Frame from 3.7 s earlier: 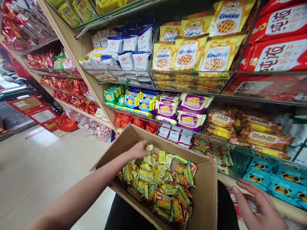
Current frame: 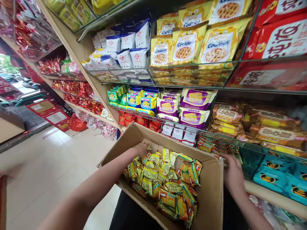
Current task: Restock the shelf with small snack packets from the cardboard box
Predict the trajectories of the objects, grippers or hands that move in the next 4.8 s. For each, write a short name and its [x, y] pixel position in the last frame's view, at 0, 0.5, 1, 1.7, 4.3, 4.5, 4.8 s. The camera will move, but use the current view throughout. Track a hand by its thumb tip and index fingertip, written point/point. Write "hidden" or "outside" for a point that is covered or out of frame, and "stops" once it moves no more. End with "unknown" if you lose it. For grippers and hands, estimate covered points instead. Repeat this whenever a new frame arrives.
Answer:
small yellow-orange snack packet: [148, 147] [157, 161] [175, 191] [183, 193] hidden hidden hidden
small yellow-orange snack packet: hidden hidden hidden hidden hidden [169, 157] [198, 192]
right hand: [218, 161]/[220, 156] [229, 192]/[232, 190] unknown

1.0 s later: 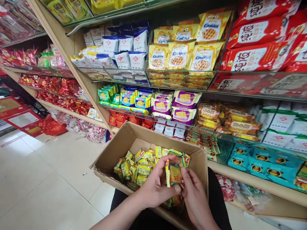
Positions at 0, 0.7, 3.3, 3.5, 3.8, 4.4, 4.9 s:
small yellow-orange snack packet: [174, 174] [178, 179] hidden hidden hidden hidden hidden
small yellow-orange snack packet: hidden hidden hidden [163, 152] [190, 175] [187, 178] [180, 182]
left hand: [184, 187]/[178, 160] [168, 163]/[177, 161] [171, 159]/[167, 160] [168, 159]/[165, 157] [187, 169]/[178, 163] [174, 164]/[173, 172] [178, 167]/[176, 159]

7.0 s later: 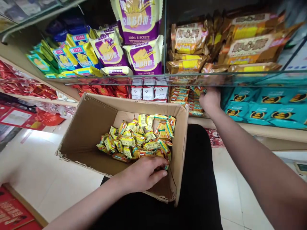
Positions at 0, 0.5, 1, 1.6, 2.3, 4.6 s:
small yellow-orange snack packet: hidden hidden hidden [138, 127] [135, 148] hidden
left hand: [166, 173]/[171, 167] [161, 172]/[166, 164] [151, 166]/[158, 154] [135, 125]/[139, 119] [109, 132]/[128, 138] [117, 149]/[122, 150]

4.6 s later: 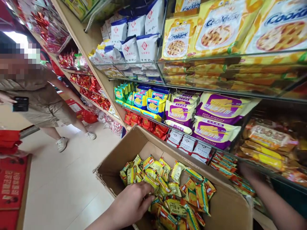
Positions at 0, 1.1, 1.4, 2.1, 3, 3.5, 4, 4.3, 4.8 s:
small yellow-orange snack packet: hidden hidden hidden [207, 223] outside [220, 223] [218, 217] [216, 212] [200, 211]
left hand: [153, 196]/[156, 199] [144, 207]/[157, 192] [157, 186]/[157, 181] [203, 210]/[186, 207] [208, 200]/[204, 192] [228, 208]/[220, 196] [229, 207]/[222, 197] [226, 202]/[218, 198] [185, 183]/[181, 187]

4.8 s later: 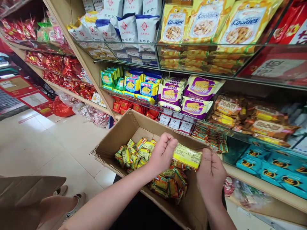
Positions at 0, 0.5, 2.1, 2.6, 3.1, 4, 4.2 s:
small yellow-orange snack packet: [187, 156] [177, 161] hidden hidden hidden hidden hidden
left hand: [177, 139]/[174, 145] [177, 148]/[178, 149] [173, 187]/[175, 181] [175, 188]/[176, 180] unknown
right hand: [205, 151]/[199, 159] [180, 176]/[178, 175] [219, 130]/[218, 129] [210, 129]/[214, 130] [220, 158]/[223, 156] [185, 161]/[188, 155] [189, 160]/[185, 160]

